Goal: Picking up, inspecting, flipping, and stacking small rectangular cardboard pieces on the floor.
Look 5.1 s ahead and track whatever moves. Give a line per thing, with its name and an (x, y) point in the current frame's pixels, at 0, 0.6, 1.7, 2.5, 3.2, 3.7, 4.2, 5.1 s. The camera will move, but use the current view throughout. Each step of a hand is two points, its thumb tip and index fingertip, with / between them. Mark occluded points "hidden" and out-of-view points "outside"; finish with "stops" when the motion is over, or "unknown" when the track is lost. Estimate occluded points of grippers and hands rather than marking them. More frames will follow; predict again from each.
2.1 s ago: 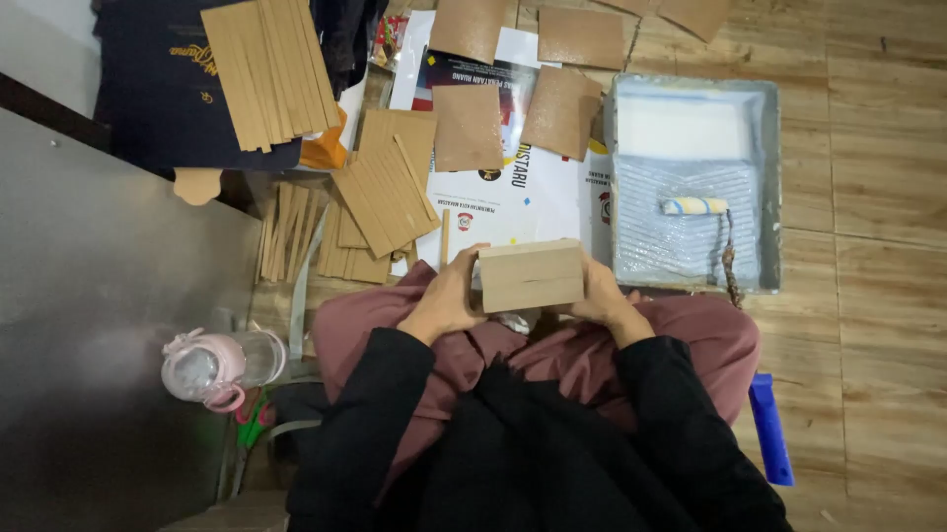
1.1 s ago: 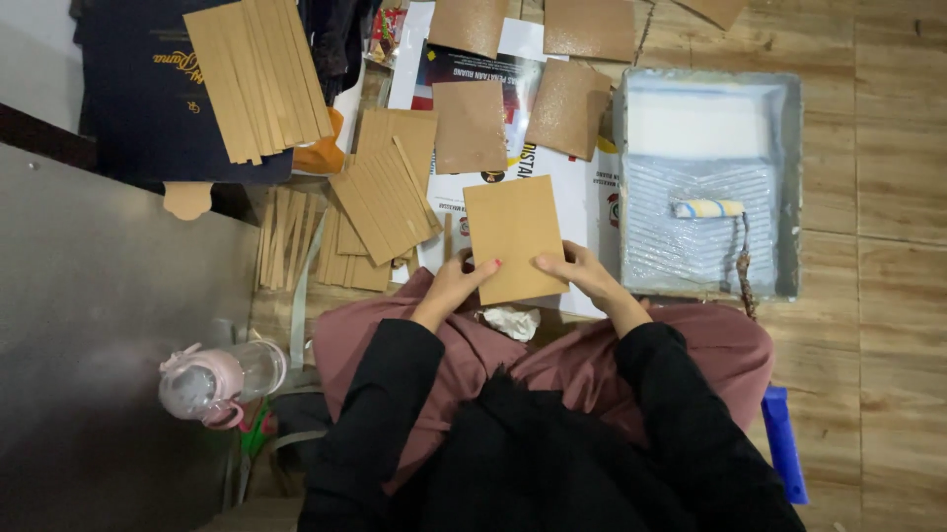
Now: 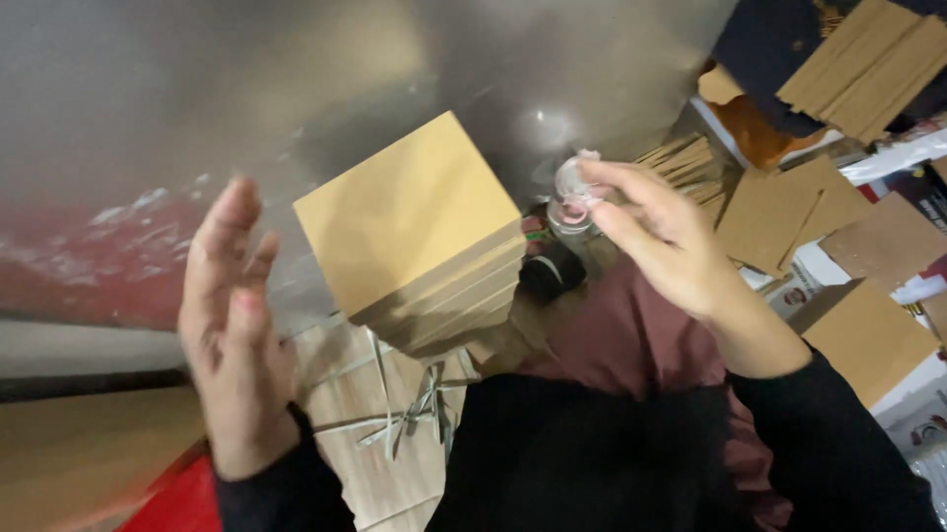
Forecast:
thick stack of cardboard pieces: (858, 343) (858, 343) (858, 343) (858, 343) (858, 343) (858, 343) (858, 343) outside
thin stack of cardboard pieces: (407, 216) (330, 236) (493, 316) (890, 334) (889, 330) (854, 336) (898, 295) (855, 284)
left hand: (253, 296)/(231, 193) (222, 295)/(220, 252) (463, 387)/(444, 288) (844, 336)/(858, 290) (832, 315)/(843, 266) (795, 312)/(816, 272) (828, 307)/(804, 275) (828, 249)/(788, 248)
right hand: (598, 210)/(579, 169) (447, 210)/(436, 210) (536, 368)/(555, 195) (863, 378)/(924, 369) (850, 341)/(881, 327) (830, 342)/(864, 327) (878, 333)/(937, 314) (859, 317)/(881, 305)

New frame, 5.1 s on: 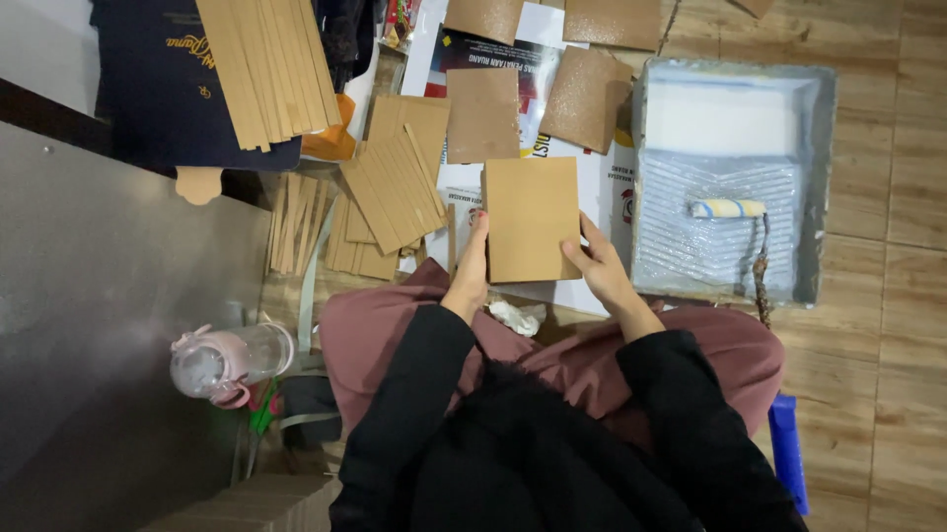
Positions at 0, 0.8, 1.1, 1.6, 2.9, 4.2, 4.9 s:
left hand: (489, 212)/(480, 209) (490, 203)/(477, 200) (484, 202)/(475, 203) (517, 250)/(475, 217) (500, 244)/(479, 232) (549, 230)/(507, 227) (529, 239)/(496, 231)
right hand: (558, 240)/(569, 206) (559, 225)/(561, 203) (583, 226)/(579, 212) (580, 235)/(584, 212) (622, 202)/(593, 195) (562, 210)/(555, 225) (585, 201)/(547, 236)

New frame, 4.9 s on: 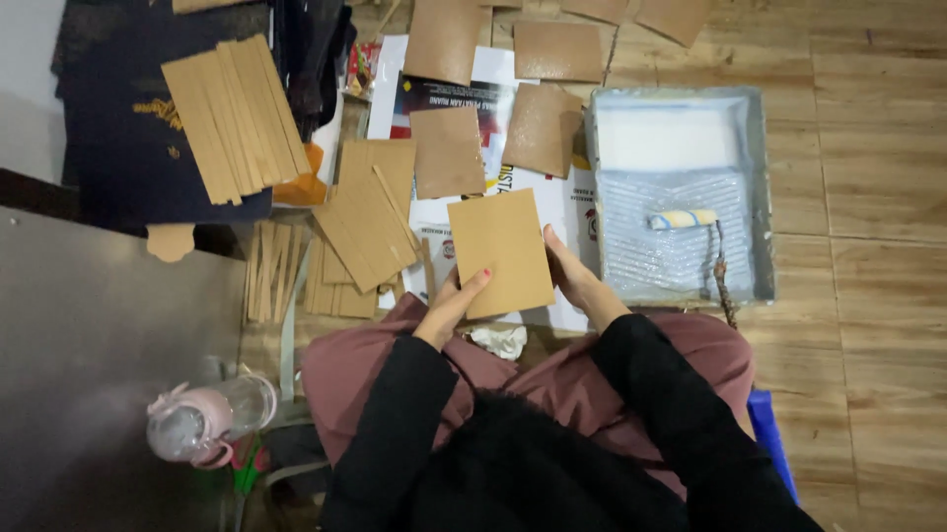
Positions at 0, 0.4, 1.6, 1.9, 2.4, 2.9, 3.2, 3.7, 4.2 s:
left hand: (500, 263)/(469, 259) (501, 260)/(471, 254) (499, 330)/(441, 232) (499, 332)/(443, 239) (503, 338)/(438, 226) (496, 331)/(489, 217) stops
right hand: (550, 223)/(519, 258) (512, 239)/(522, 233) (524, 327)/(527, 230) (522, 326)/(524, 235) (523, 323)/(535, 222) (556, 310)/(553, 255) (560, 281)/(559, 273) (557, 279)/(557, 276) (553, 279)/(561, 276)

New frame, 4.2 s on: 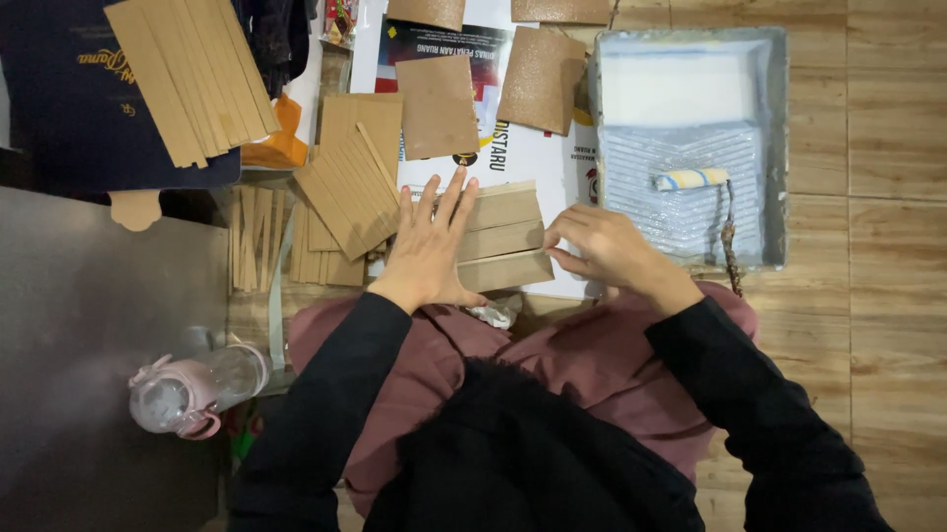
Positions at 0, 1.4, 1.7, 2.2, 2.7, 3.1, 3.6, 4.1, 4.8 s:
single cardboard sheet: (503, 256) (501, 254) (497, 254) (518, 252) (532, 249) (518, 258) (524, 261) (532, 258) (534, 259)
left hand: (483, 305)/(476, 181) (483, 303)/(476, 182) (484, 304)/(475, 183) (482, 306)/(474, 185) (482, 304)/(473, 187) (503, 277)/(471, 190) (499, 275)/(472, 191) stops
right hand: (546, 250)/(555, 246) (542, 242)/(560, 244) (541, 239)/(549, 242) (578, 239)/(581, 236) (589, 246)/(594, 244) (564, 253)/(563, 248) (573, 254)/(570, 246) (581, 252)/(581, 245) (595, 258)/(583, 247)

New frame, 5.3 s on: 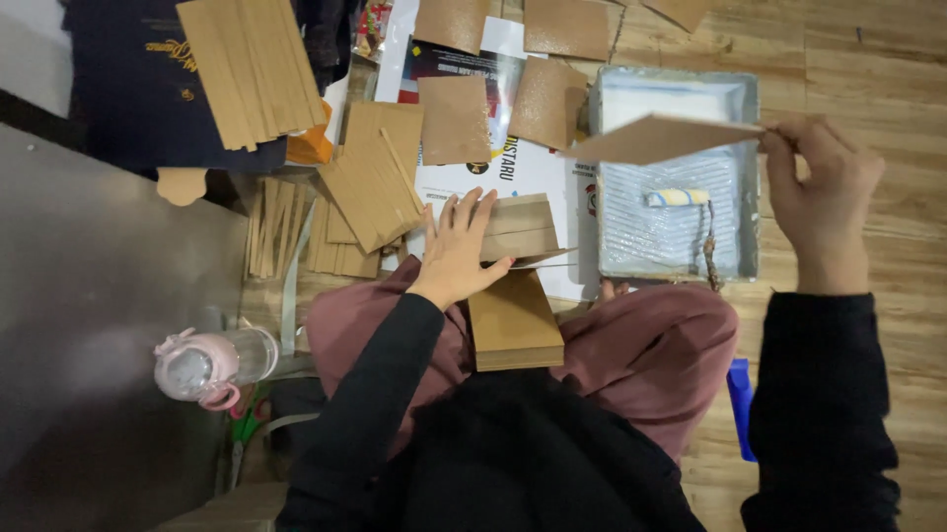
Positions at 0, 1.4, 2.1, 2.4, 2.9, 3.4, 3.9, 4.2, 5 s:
thick stack of cardboard pieces: (516, 229) (518, 234) (520, 239) (521, 238) (498, 245) (475, 260) (510, 236) (517, 238) (508, 232)
left hand: (510, 260)/(492, 194) (537, 283)/(506, 194) (508, 289)/(506, 186) (507, 290)/(506, 189) (489, 297)/(476, 193) (459, 323)/(425, 226) (499, 294)/(440, 212) (530, 289)/(491, 189) (501, 242)/(453, 184)
right hand: (777, 129)/(766, 133) (538, 350)/(533, 309) (525, 281)/(559, 233) (525, 291)/(567, 213) (523, 297)/(521, 189) (506, 298)/(482, 198) (533, 279)/(489, 197) (529, 286)/(497, 200) (541, 275)/(515, 181)

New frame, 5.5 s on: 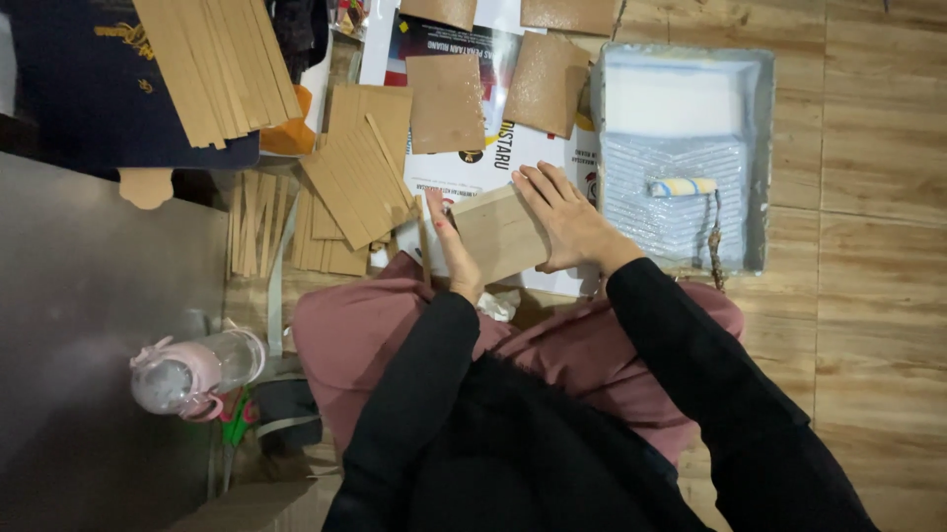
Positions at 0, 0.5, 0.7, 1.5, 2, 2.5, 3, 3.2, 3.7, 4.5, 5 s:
thick stack of cardboard pieces: (505, 231) (526, 227) (538, 222) (538, 219) (539, 218) (532, 240) (521, 234) (521, 231) (507, 240) (497, 224) (518, 215)
left hand: (438, 220)/(424, 191) (526, 277)/(515, 186) (527, 273)/(516, 184) (533, 271)/(517, 180) (536, 268)/(519, 179) (532, 290)/(520, 198) (527, 277)/(516, 183) (532, 276)/(519, 183) (472, 282)/(414, 231) (454, 249)/(451, 223) (507, 237)/(482, 198)
right hand: (543, 270)/(514, 177) (539, 278)/(520, 176) (617, 142)/(609, 125) (613, 182)/(583, 174) (595, 187)/(570, 170) (531, 319)/(522, 206) (537, 274)/(512, 192) (537, 277)/(506, 190) (525, 283)/(486, 195) (514, 220)/(523, 213) (540, 210)/(539, 208)

